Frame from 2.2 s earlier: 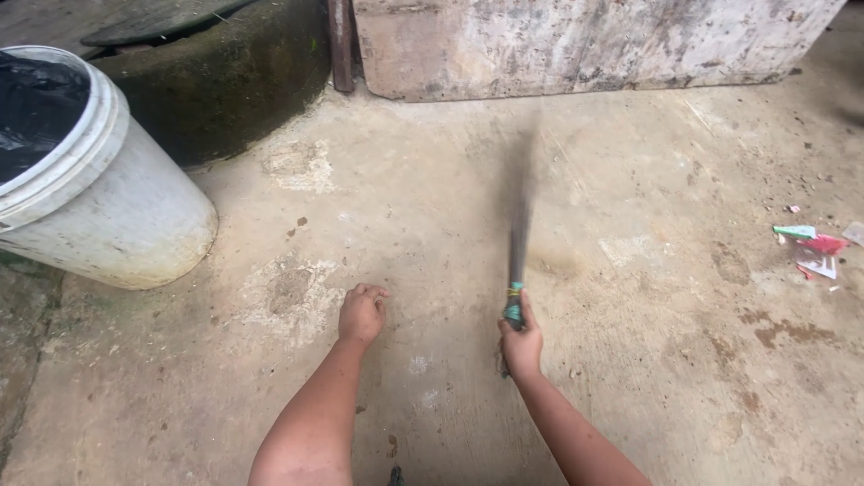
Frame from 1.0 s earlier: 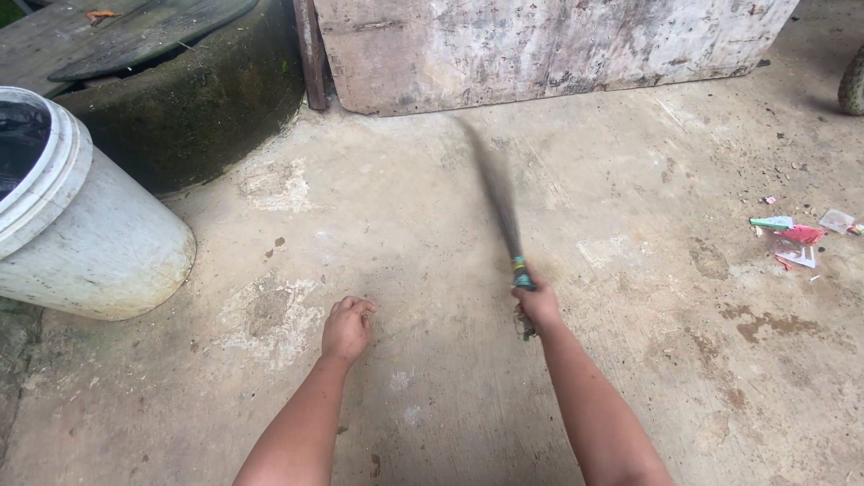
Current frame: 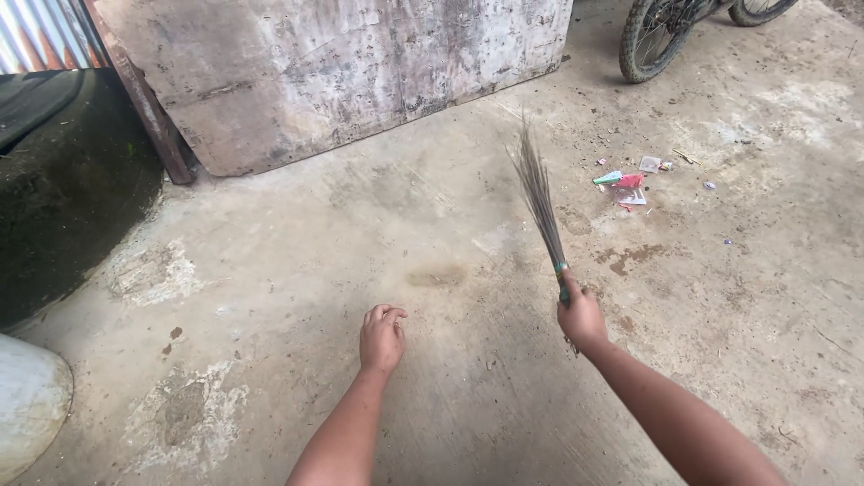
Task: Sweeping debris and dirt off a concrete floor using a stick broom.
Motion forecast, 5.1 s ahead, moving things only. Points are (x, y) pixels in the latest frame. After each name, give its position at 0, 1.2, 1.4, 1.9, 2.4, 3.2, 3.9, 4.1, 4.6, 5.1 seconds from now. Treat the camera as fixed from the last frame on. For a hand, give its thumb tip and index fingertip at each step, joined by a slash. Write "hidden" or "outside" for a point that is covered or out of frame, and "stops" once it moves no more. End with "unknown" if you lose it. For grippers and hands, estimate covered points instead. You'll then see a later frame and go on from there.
stick broom with teal binding: (552, 240) (536, 324) (608, 264) (595, 298) (642, 235) (632, 252) (634, 235) (611, 258) (593, 240) (664, 216)
left hand: (394, 329)/(404, 319) (543, 341)/(540, 323) (543, 363)/(540, 346) (585, 335)/(580, 316) (599, 333)/(596, 315) (616, 330)/(613, 314) (613, 329)/(612, 314) (609, 325)/(612, 314) (619, 318)/(622, 305) (594, 311)/(597, 299)
right hand: (558, 305)/(561, 272) (644, 363)/(607, 347) (680, 330)/(657, 302) (698, 369)/(670, 341) (686, 321)/(677, 289) (682, 334)/(669, 302) (676, 314)/(665, 283) (696, 333)/(655, 299) (650, 322)/(634, 290) (672, 286)/(676, 255)

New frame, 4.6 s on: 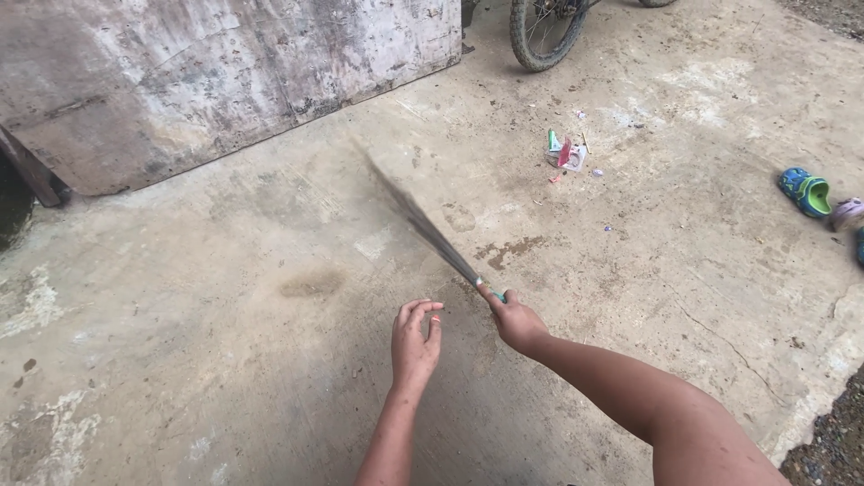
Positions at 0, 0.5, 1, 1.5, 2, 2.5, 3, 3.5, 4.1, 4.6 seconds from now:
stick broom with teal binding: (437, 239) (512, 209) (385, 260) (408, 202) (314, 227) (471, 179) (516, 188) (557, 196) (585, 201) (593, 219)
left hand: (433, 319)/(440, 305) (409, 314)/(414, 301) (403, 311)/(408, 300) (381, 318)/(387, 305) (320, 363)/(325, 350) (356, 354)/(362, 343) (408, 336)/(414, 326) (435, 325)/(441, 315) (476, 309)/(483, 300) (481, 304)/(488, 294)
right hand: (493, 317)/(479, 286) (522, 279)/(526, 247) (461, 335)/(446, 317) (439, 289)/(436, 242) (367, 274)/(360, 251) (474, 247)/(486, 219) (522, 255)/(531, 226) (569, 263)/(576, 235) (605, 282)/(607, 250) (619, 290)/(615, 265)

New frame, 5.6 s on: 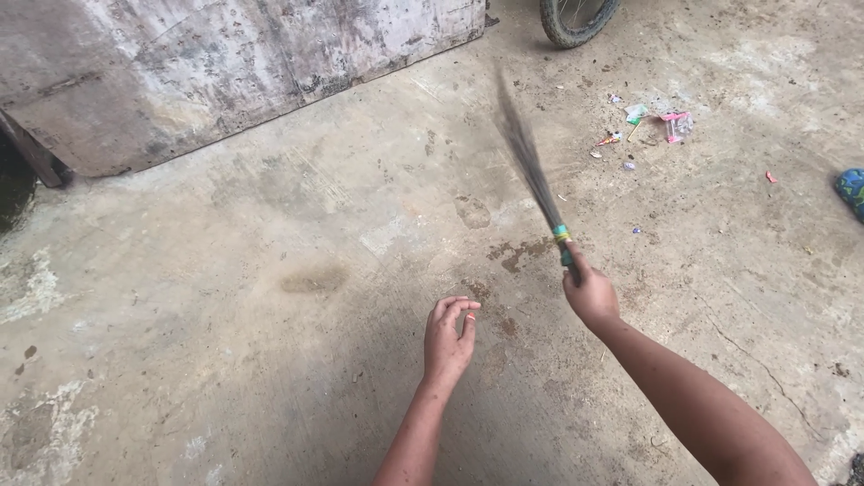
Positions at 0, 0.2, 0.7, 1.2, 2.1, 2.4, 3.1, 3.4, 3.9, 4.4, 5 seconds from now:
stick broom with teal binding: (541, 192) (435, 222) (440, 169) (460, 169) (583, 227) (563, 237) (585, 259) (641, 253) (556, 247) (582, 212) (501, 197)
left hand: (469, 321)/(478, 310) (467, 313)/(475, 302) (369, 337)/(377, 328) (426, 318)/(434, 311) (486, 321)/(494, 311) (505, 317)/(514, 307) (534, 321)/(543, 311) (535, 324)/(545, 314) (522, 326)/(532, 318) (504, 325)/(513, 315) (468, 322)/(476, 311)
right hand: (561, 276)/(563, 244) (492, 295)/(484, 263) (456, 222)/(468, 206) (481, 232)/(485, 207) (626, 306)/(626, 281) (625, 336)/(620, 307) (646, 351)/(639, 323) (693, 342)/(685, 313) (617, 332)/(608, 305) (617, 299)/(613, 268) (556, 281)/(551, 250)

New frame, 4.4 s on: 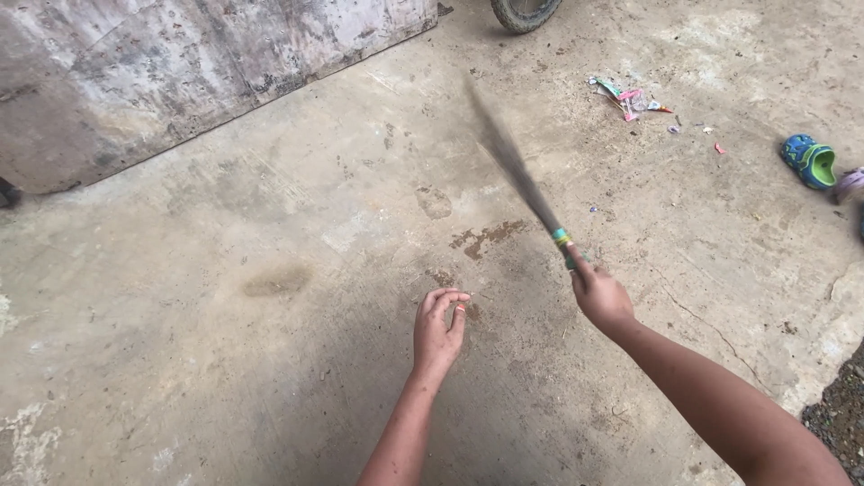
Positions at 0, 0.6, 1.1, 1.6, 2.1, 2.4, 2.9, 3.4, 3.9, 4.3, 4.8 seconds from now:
stick broom with teal binding: (532, 196) (453, 187) (135, 255) outside outside outside outside outside (233, 324) (224, 480) outside
left hand: (459, 312)/(467, 302) (423, 312)/(431, 300) (258, 301)/(264, 286) outside outside outside outside (91, 476)/(88, 456) (246, 412)/(244, 397) outside outside
right hand: (570, 278)/(565, 248) (511, 265)/(505, 235) (236, 364)/(218, 330) outside outside outside outside outside (320, 399)/(314, 364) outside/(330, 482) outside

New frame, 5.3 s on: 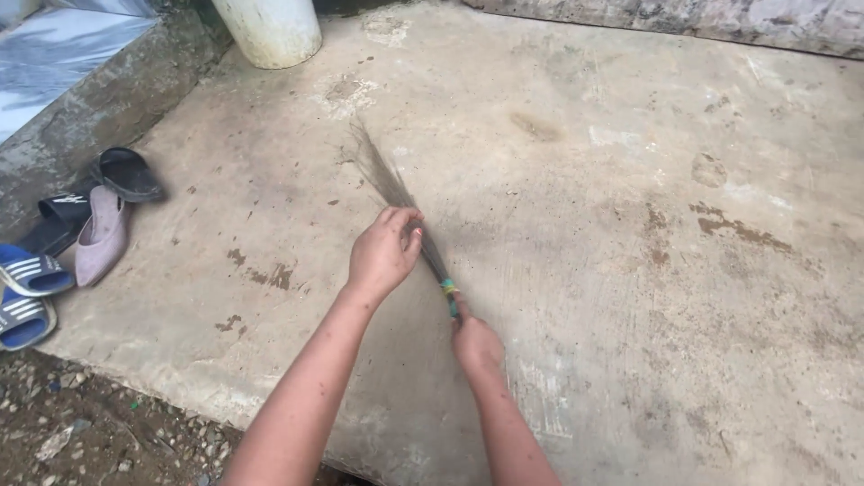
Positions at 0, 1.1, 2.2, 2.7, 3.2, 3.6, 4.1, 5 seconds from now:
stick broom with teal binding: (423, 243) (520, 280) (293, 254) (279, 268) (303, 291) (233, 312) (255, 258) (453, 272)
left hand: (417, 235)/(421, 219) (356, 259)/(368, 249) (183, 225)/(199, 218) (197, 244)/(210, 231) (187, 237)/(201, 224) (186, 225)/(196, 214) (197, 225)/(208, 215) (244, 218)/(255, 209)
right hand: (456, 321)/(455, 296) (510, 399)/(535, 361) (314, 338)/(328, 308) (329, 341)/(338, 311) (364, 350)/(373, 323) (284, 376)/(295, 346) (279, 346)/(295, 314) (459, 374)/(477, 347)

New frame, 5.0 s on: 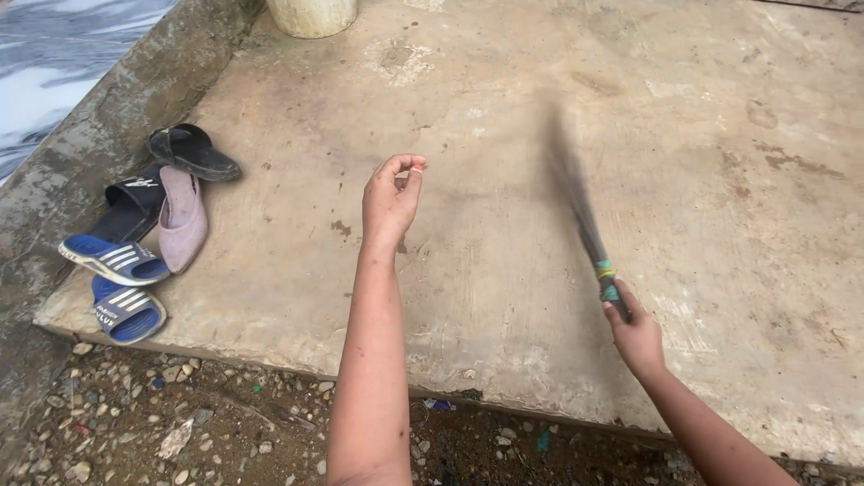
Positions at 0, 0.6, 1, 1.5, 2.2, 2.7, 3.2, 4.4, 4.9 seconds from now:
stick broom with teal binding: (583, 216) (636, 249) (745, 242) (645, 268) (515, 325) (538, 274) (567, 250) (767, 273) (753, 234)
left hand: (415, 172)/(423, 162) (468, 156)/(478, 152) (476, 153)/(484, 151) (358, 203)/(363, 202) (368, 208)/(372, 200) (429, 175)/(435, 167) (493, 184)/(495, 177) (756, 282)/(755, 280) (672, 274)/(667, 272)
right hand: (608, 307)/(615, 283) (739, 355)/(729, 309) (810, 343)/(808, 307) (735, 355)/(722, 320) (623, 396)/(597, 355) (623, 347)/(609, 311) (641, 319)/(632, 285) (833, 375)/(832, 346) (787, 335)/(789, 301)

